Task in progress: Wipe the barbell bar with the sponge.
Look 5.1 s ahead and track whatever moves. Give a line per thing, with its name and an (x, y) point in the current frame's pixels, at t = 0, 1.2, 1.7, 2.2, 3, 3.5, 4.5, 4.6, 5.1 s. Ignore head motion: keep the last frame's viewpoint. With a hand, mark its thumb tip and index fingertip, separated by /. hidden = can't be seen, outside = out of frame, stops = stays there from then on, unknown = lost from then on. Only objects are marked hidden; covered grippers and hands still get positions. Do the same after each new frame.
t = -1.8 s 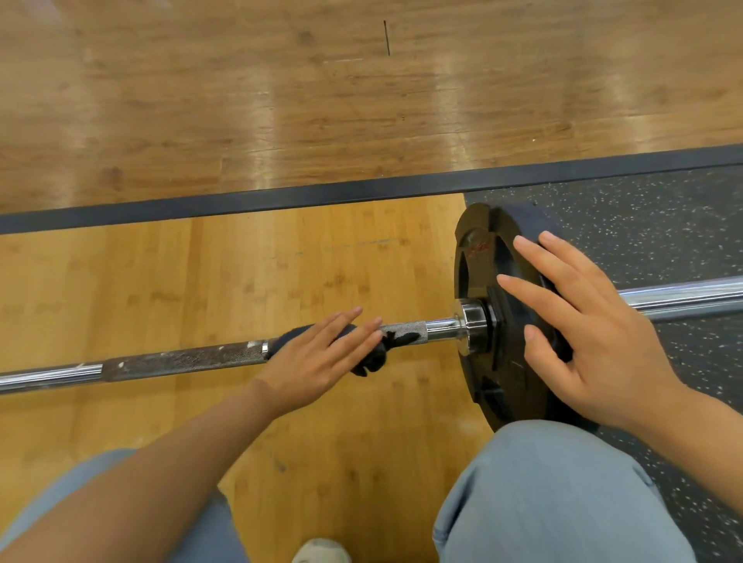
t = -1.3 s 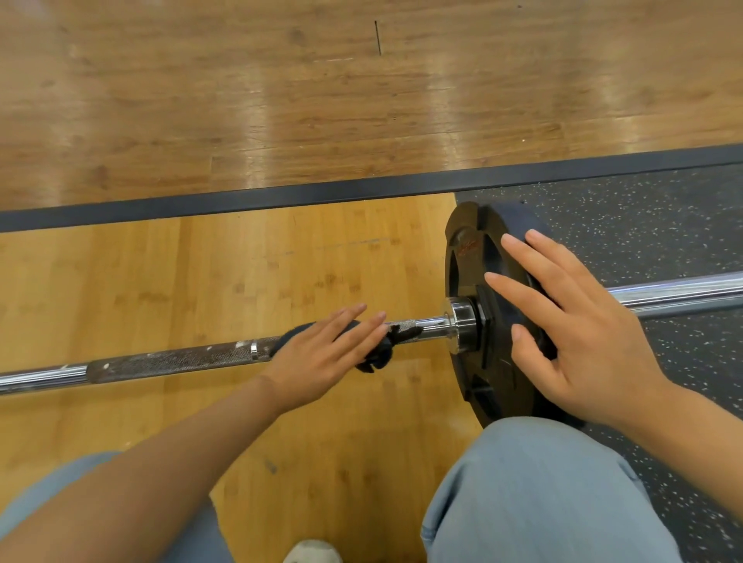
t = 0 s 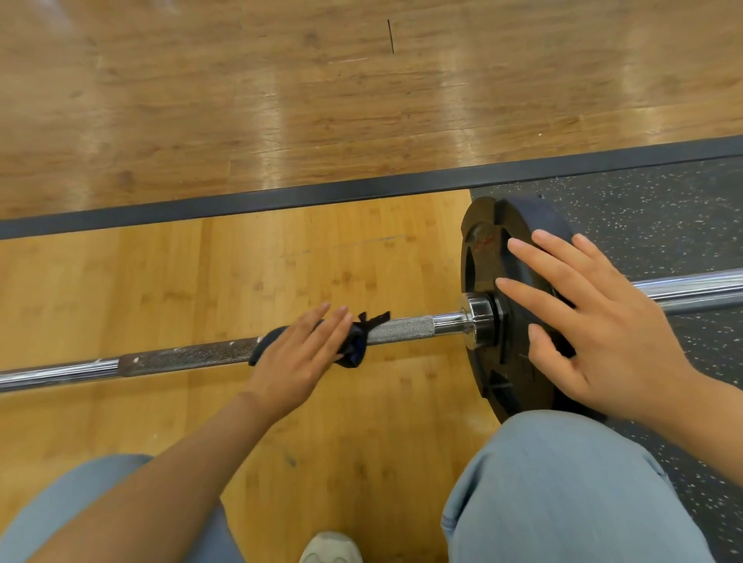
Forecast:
black and blue sponge: (313, 344) (287, 347) (244, 354) (240, 357) (276, 350) (232, 358) (245, 357) (228, 358) (212, 361)
left hand: (330, 347)/(344, 306) (299, 325)/(283, 315) (250, 322)/(217, 323) (245, 328)/(199, 329) (289, 322)/(244, 314) (233, 327)/(196, 321) (258, 329)/(248, 320) (226, 330)/(226, 326) (209, 328)/(216, 336)
right hand: (526, 318)/(502, 280) (370, 310)/(378, 304) (377, 311)/(393, 334) (380, 315)/(393, 336) (381, 314)/(396, 339) (382, 313)/(392, 336) (341, 343)/(314, 310) (344, 344)/(317, 312) (349, 350)/(326, 331)

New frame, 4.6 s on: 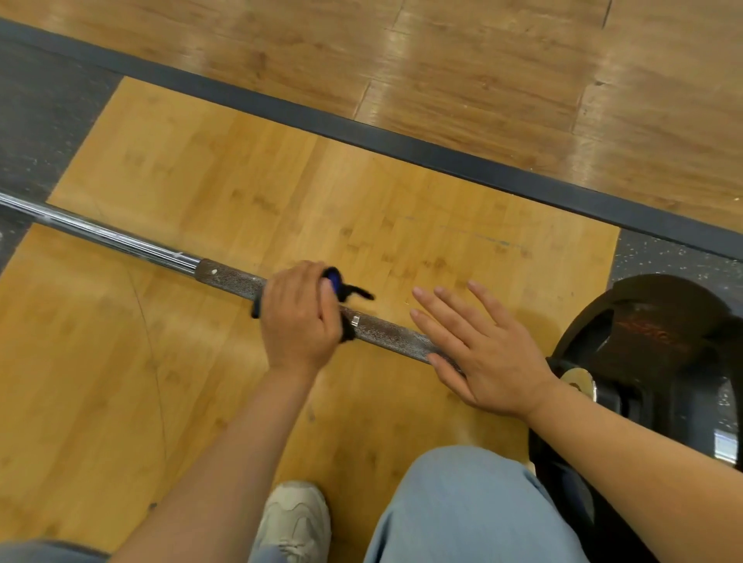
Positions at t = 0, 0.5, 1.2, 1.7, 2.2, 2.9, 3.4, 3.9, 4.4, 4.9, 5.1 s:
black and blue sponge: (305, 302) (289, 297) (306, 308) (282, 299) (280, 298) (292, 302) (289, 302) (280, 296) (278, 298) (221, 273) (197, 260)
left hand: (317, 275)/(314, 266) (301, 265)/(300, 272) (326, 284)/(321, 279) (296, 267)/(291, 275) (287, 267)/(282, 268) (307, 285)/(290, 267) (301, 281)/(265, 256) (290, 274)/(264, 251) (291, 280)/(266, 253) (223, 252)/(193, 226) (195, 234)/(177, 218)
right hand: (429, 346)/(416, 299) (430, 354)/(413, 322) (431, 355)/(406, 325) (422, 352)/(408, 322) (427, 348)/(422, 309) (430, 343)/(427, 306) (432, 344)/(429, 310) stops

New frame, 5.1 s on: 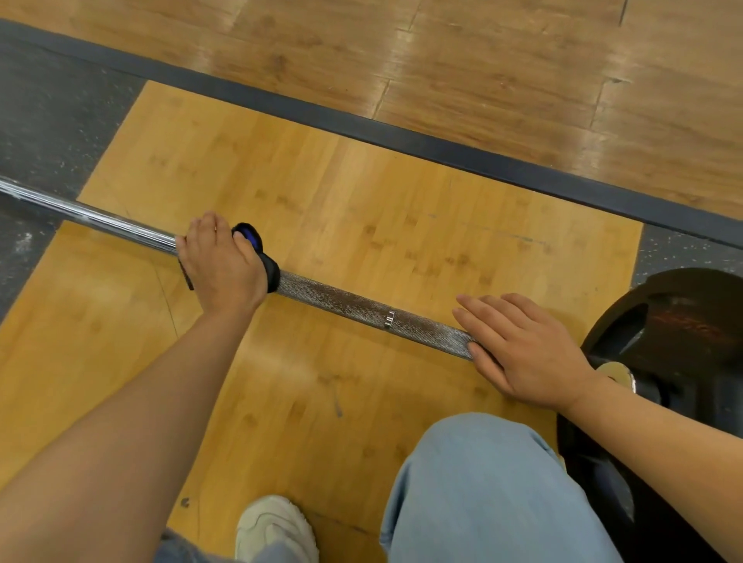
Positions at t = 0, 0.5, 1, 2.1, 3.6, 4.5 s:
black and blue sponge: (230, 258) (223, 255) (239, 262) (274, 279) (334, 300) (288, 283)
left hand: (230, 232)/(211, 217) (221, 229)/(218, 239) (236, 238)/(217, 220) (277, 256)/(252, 241) (346, 275)/(323, 254) (295, 263)/(279, 255)

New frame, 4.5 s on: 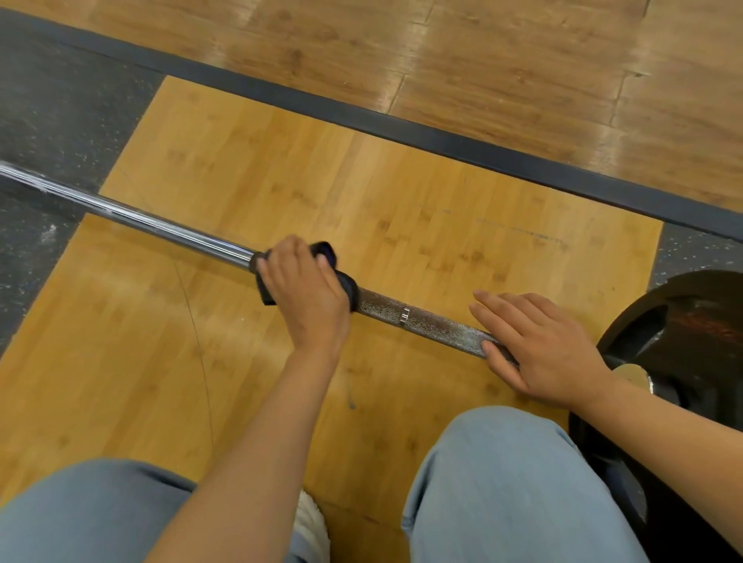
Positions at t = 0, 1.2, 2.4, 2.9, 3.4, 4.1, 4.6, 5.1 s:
black and blue sponge: (305, 276) (187, 241) (181, 229) (178, 231) (167, 225) (205, 244) (213, 242) (190, 237)
left hand: (313, 257)/(297, 249) (193, 218)/(190, 218) (178, 206)/(156, 188) (182, 208)/(163, 189) (164, 202)/(162, 201) (219, 229)/(222, 227) (226, 224)/(226, 217) (200, 216)/(196, 201)
right hand: (482, 337)/(477, 305) (286, 274)/(297, 251) (241, 246)/(275, 247) (242, 243)/(274, 247) (245, 245)/(274, 242) (251, 255)/(271, 237) (249, 248)/(278, 241) (247, 247)/(278, 243)

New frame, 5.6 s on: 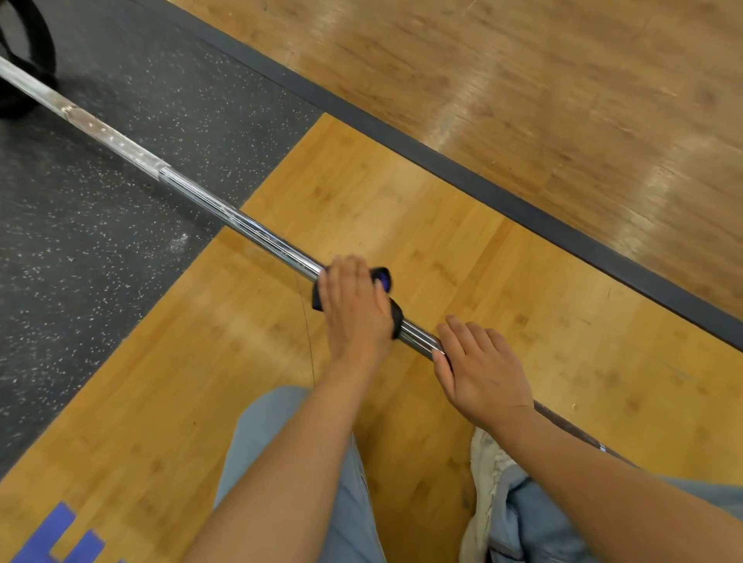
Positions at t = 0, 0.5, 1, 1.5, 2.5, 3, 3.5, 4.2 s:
black and blue sponge: (356, 298) (363, 306) (352, 296) (347, 293) (338, 285) (349, 289) (344, 284) (293, 254)
left hand: (373, 277)/(354, 257) (383, 288)/(362, 262) (372, 278)/(351, 255) (365, 271)/(344, 246) (357, 267)/(342, 246) (371, 276)/(356, 254) (370, 278)/(353, 254) (306, 237)/(298, 231)

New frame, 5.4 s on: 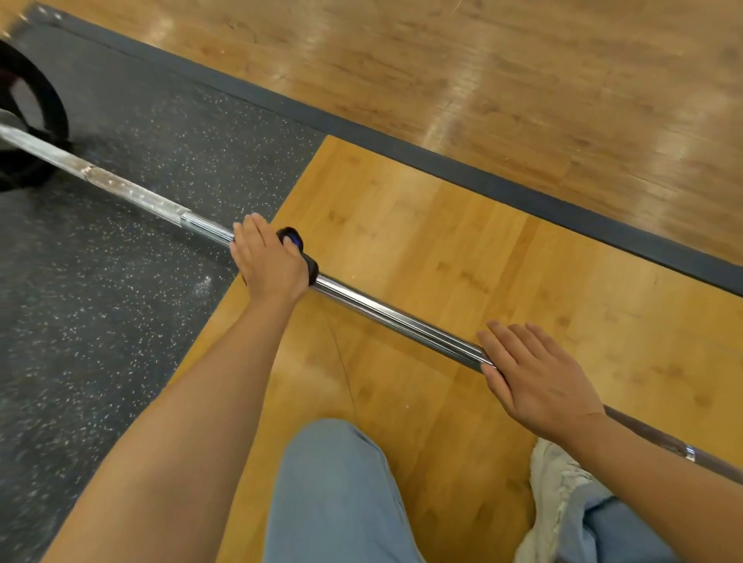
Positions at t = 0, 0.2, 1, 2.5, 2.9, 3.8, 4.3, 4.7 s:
black and blue sponge: (277, 257) (314, 278) (305, 280) (256, 258) (275, 266) (244, 248) (263, 257) (225, 234)
left hand: (281, 237)/(249, 217) (326, 257)/(295, 236) (316, 263)/(314, 264) (258, 235)/(250, 220) (290, 248)/(286, 234) (248, 221)/(237, 211) (266, 232)/(252, 221) (220, 212)/(202, 202)
right hand: (486, 355)/(492, 335) (486, 355)/(492, 333) (439, 336)/(441, 308) (322, 286)/(333, 271) stops

